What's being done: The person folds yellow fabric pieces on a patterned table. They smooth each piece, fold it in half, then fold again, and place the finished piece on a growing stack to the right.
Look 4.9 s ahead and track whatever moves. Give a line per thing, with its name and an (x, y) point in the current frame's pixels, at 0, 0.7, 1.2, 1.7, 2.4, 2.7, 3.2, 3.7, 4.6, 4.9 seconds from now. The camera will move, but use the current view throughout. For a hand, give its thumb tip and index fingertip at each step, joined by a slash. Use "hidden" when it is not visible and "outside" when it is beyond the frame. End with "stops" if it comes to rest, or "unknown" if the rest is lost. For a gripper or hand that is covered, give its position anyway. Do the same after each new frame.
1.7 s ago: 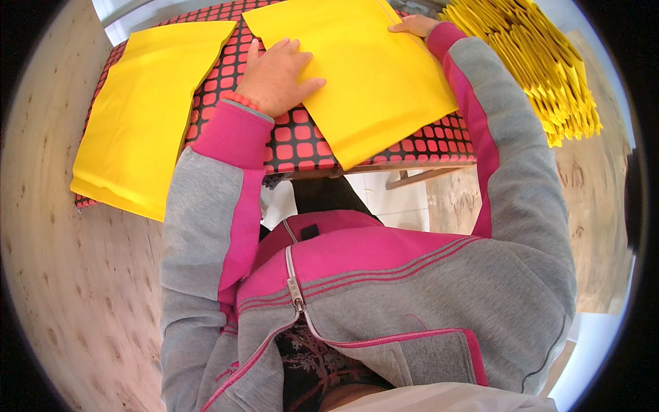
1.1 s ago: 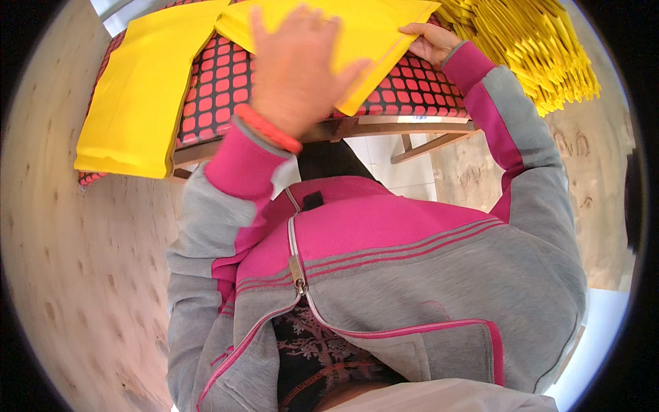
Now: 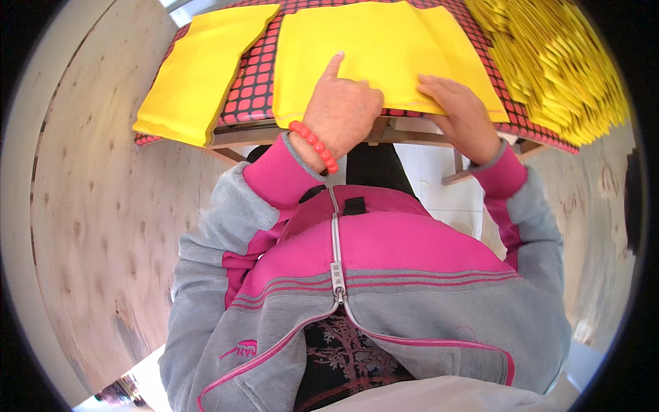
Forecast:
yellow fabric piece: (376, 57) (380, 53) (386, 46) (378, 42) (380, 41) (380, 42) (380, 44) (367, 45) (368, 46) (374, 40)
left hand: (358, 102)/(360, 104) (270, 98)/(282, 85) (281, 74)/(282, 68) (273, 62)/(264, 71) (283, 65)/(269, 73) (281, 60)/(268, 70) (284, 63)/(272, 71) (285, 64)/(275, 72) (356, 95)/(334, 50) (345, 97)/(322, 54)
right hand: (435, 110)/(424, 83) (488, 98)/(479, 88) (480, 71)/(473, 66) (470, 53)/(474, 55) (470, 53)/(474, 46) (470, 62)/(474, 49) (467, 58)/(472, 43) (469, 57)/(472, 42) (475, 63)/(477, 50) (460, 52)/(461, 29)

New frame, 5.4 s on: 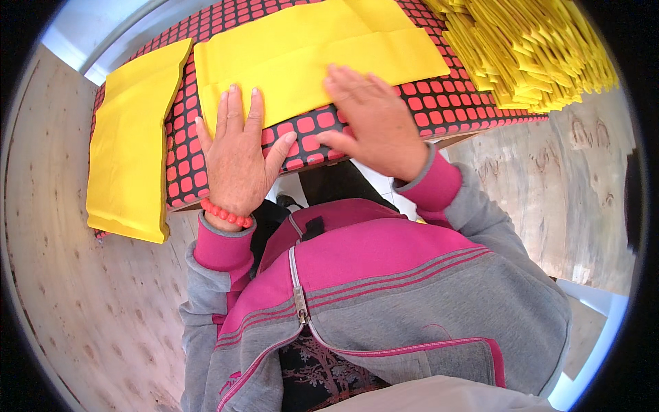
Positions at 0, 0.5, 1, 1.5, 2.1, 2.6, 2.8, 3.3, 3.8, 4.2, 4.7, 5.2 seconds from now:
yellow fabric piece: (314, 57) (321, 56) (321, 61) (325, 53) (318, 58) (313, 52) (337, 68) (321, 109) (302, 134) (300, 136) (327, 111) (304, 104)
left hand: (289, 137)/(254, 92) (280, 118)/(237, 82) (267, 157)/(232, 113) (320, 126)/(306, 81) (280, 124)/(264, 81) (277, 99)/(301, 72) (240, 71)/(255, 49) (271, 183)/(296, 173) (232, 201)/(244, 177) (201, 152)/(209, 131) (276, 116)/(276, 87) (278, 174)/(271, 118)
right hand: (319, 137)/(332, 81) (405, 106)/(428, 68) (422, 104)/(443, 73) (340, 115)/(340, 78) (397, 99)/(402, 61) (436, 73)/(417, 52) (429, 144)/(422, 130) (323, 224)/(313, 213) (385, 124)/(374, 80) (348, 179)/(334, 169) (308, 163)/(305, 152) (329, 144)/(312, 133)

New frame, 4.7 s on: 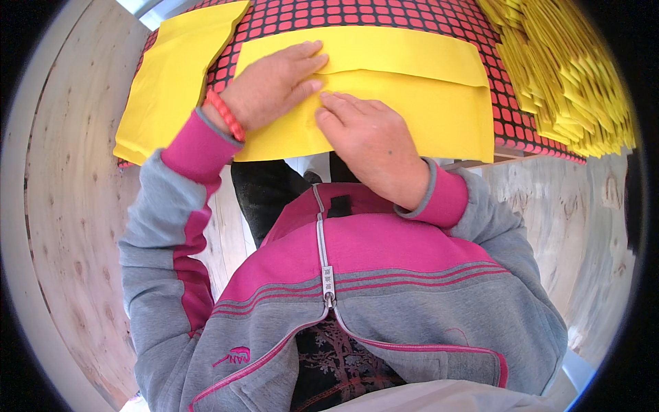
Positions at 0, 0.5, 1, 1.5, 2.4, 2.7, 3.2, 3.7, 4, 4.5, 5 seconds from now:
yellow fabric piece: (366, 91) (354, 76) (364, 79) (371, 72) (367, 59) (365, 61) stops
left hand: (316, 85)/(321, 59) (305, 141)/(310, 86) (265, 132)/(292, 95) (255, 112)/(269, 95) (246, 64)/(246, 61) (247, 76)/(247, 73) (244, 85)/(242, 83) (248, 68)/(244, 71) (249, 65)/(242, 73) (249, 65)/(237, 49) (261, 53)/(247, 27)
right hand: (335, 135)/(335, 124) (360, 121)/(345, 106) (469, 127)/(450, 105) (485, 119)/(479, 105) (483, 75)/(487, 65) (488, 86)/(495, 82) (480, 90)/(479, 80) (478, 71)/(483, 74) (477, 69)/(482, 74) (473, 73)/(477, 64) (474, 74)/(481, 58)

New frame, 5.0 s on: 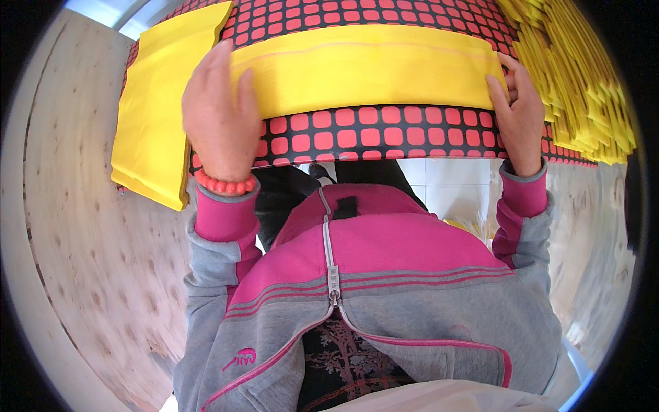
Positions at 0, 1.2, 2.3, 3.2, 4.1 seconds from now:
left hand: (249, 69)/(229, 40) (393, 88)/(389, 48) (383, 81)/(394, 48) (389, 88)/(395, 49) (263, 136)/(245, 117)
right hand: (491, 78)/(497, 59) (400, 101)/(405, 67) (415, 124)/(434, 105) (466, 103)/(464, 78) (405, 85)/(408, 32)

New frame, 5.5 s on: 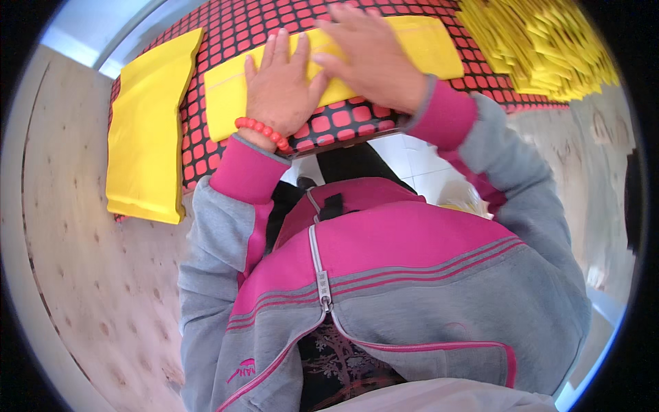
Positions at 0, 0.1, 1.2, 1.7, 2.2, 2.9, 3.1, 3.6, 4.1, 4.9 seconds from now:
yellow fabric piece: (329, 64) (329, 64) (329, 64) (329, 64) (329, 64) (314, 126) (322, 136) (303, 74) (269, 29) (267, 52)
left hand: (326, 72)/(302, 37) (325, 73)/(304, 38) (314, 63)/(306, 31) (238, 79)/(217, 59) (266, 88)/(240, 59) (318, 144)/(338, 127) (315, 151)/(331, 127) (263, 74)/(270, 35) (262, 58)/(263, 40) (246, 93)/(233, 82)
right hand: (335, 61)/(340, 27) (309, 60)/(309, 36) (324, 47)/(320, 27) (432, 36)/(434, 19) (397, 35)/(392, 18) (424, 129)/(422, 121) (404, 114)/(379, 130) outside outside (310, 30)/(307, 37)

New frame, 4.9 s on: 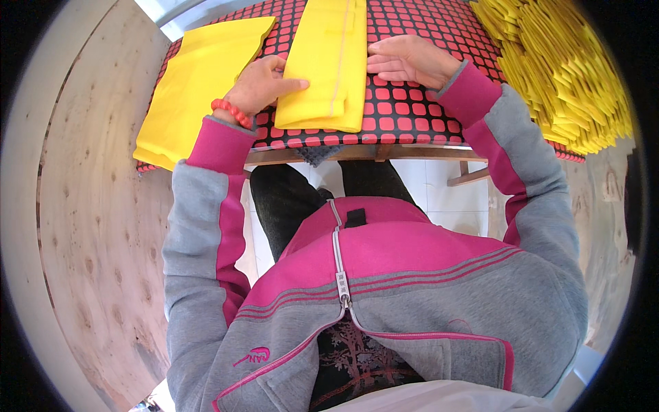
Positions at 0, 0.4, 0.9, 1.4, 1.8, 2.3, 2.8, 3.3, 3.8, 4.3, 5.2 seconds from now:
yellow fabric piece: (327, 57) (331, 56) (329, 64) (329, 64) (329, 64) (327, 73) (325, 65) (318, 83) (332, 89) (357, 92) (445, 83)
left hand: (303, 85)/(292, 73) (332, 90)/(324, 59) (349, 142)/(338, 81) (332, 157)/(347, 100) (321, 160)/(329, 113) (336, 125)/(327, 76) (301, 197)/(294, 170) (263, 157)/(296, 151) (315, 159)/(326, 153) (370, 165)/(378, 153) (389, 173)/(392, 190)
right hand: (373, 44)/(367, 52) (367, 14)/(364, 16) (309, 67)/(291, 56) (314, 21)/(307, 5) (322, 2)/outside (307, 22)/(302, 11) outside outside (427, 121)/(410, 126) (391, 155)/(378, 146) (515, 131)/(506, 105)

